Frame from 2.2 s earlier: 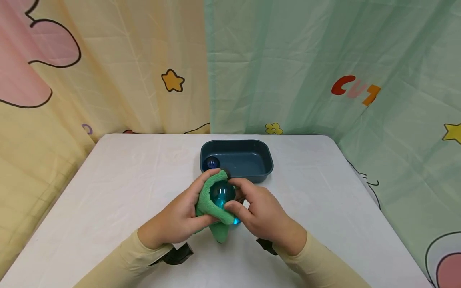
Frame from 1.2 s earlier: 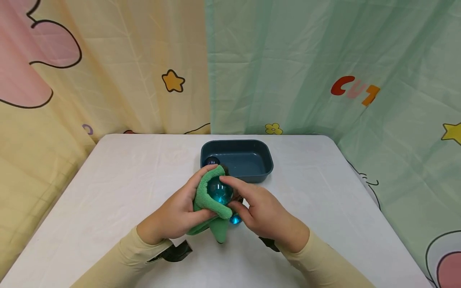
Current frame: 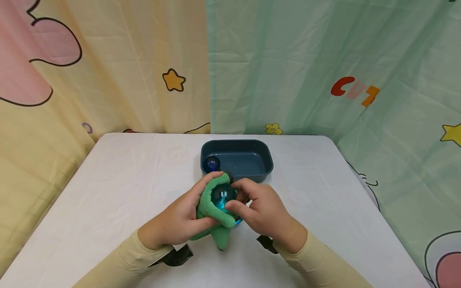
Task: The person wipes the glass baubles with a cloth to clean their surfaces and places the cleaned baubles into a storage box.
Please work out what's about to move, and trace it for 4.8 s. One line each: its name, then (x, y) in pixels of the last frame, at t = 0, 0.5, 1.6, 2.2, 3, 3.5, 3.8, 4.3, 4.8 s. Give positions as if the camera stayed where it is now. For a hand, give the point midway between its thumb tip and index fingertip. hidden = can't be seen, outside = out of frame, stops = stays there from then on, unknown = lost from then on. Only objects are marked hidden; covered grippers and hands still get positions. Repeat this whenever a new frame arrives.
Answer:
green cloth: (210, 210) (207, 208) (209, 210) (208, 208) (208, 206) (205, 205) (206, 206) (204, 203) (202, 199)
teal glass ball: (224, 198) (220, 193) (224, 197) (222, 193) (222, 192) (218, 191) (220, 191) (217, 188) (217, 183)
left hand: (221, 195) (217, 191) (221, 195) (220, 192) (220, 192) (216, 189) (217, 189) (215, 186) (209, 181)
right hand: (225, 198) (223, 195) (225, 199) (226, 197) (225, 195) (223, 194) (223, 194) (220, 191) (217, 184)

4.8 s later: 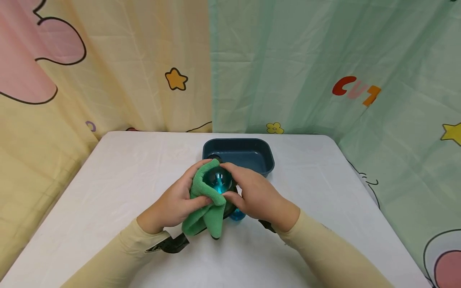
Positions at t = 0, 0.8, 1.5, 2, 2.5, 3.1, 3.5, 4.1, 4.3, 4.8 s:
green cloth: (205, 196) (192, 193) (190, 193) (193, 195) (195, 196) (197, 196) stops
teal glass ball: (219, 180) (243, 148) (235, 153) (235, 162) (236, 161) (236, 161) (235, 161) (240, 166) stops
left hand: (212, 179) (191, 177) (189, 178) (192, 181) (193, 182) (196, 182) (197, 182) stops
right hand: (219, 182) (240, 150) (231, 154) (231, 161) (232, 161) (232, 161) (230, 158) (230, 208) (233, 217) (236, 212)

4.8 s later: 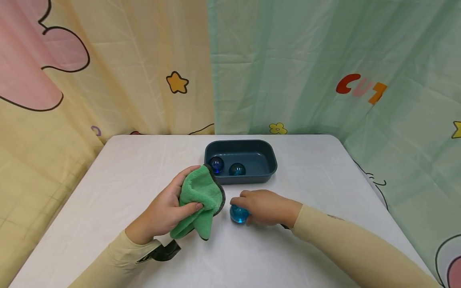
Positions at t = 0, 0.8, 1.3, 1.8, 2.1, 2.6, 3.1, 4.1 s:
teal glass ball: (240, 212) (220, 189) (219, 187) (217, 187) (217, 187) (215, 184) (216, 186) (216, 188)
left hand: (199, 186) (213, 186) (214, 187) (213, 186) (213, 186) (211, 183) (213, 185) (213, 187)
right hand: (238, 214) (219, 191) (220, 189) (221, 188) (222, 189) (221, 186) (221, 188) (219, 191)

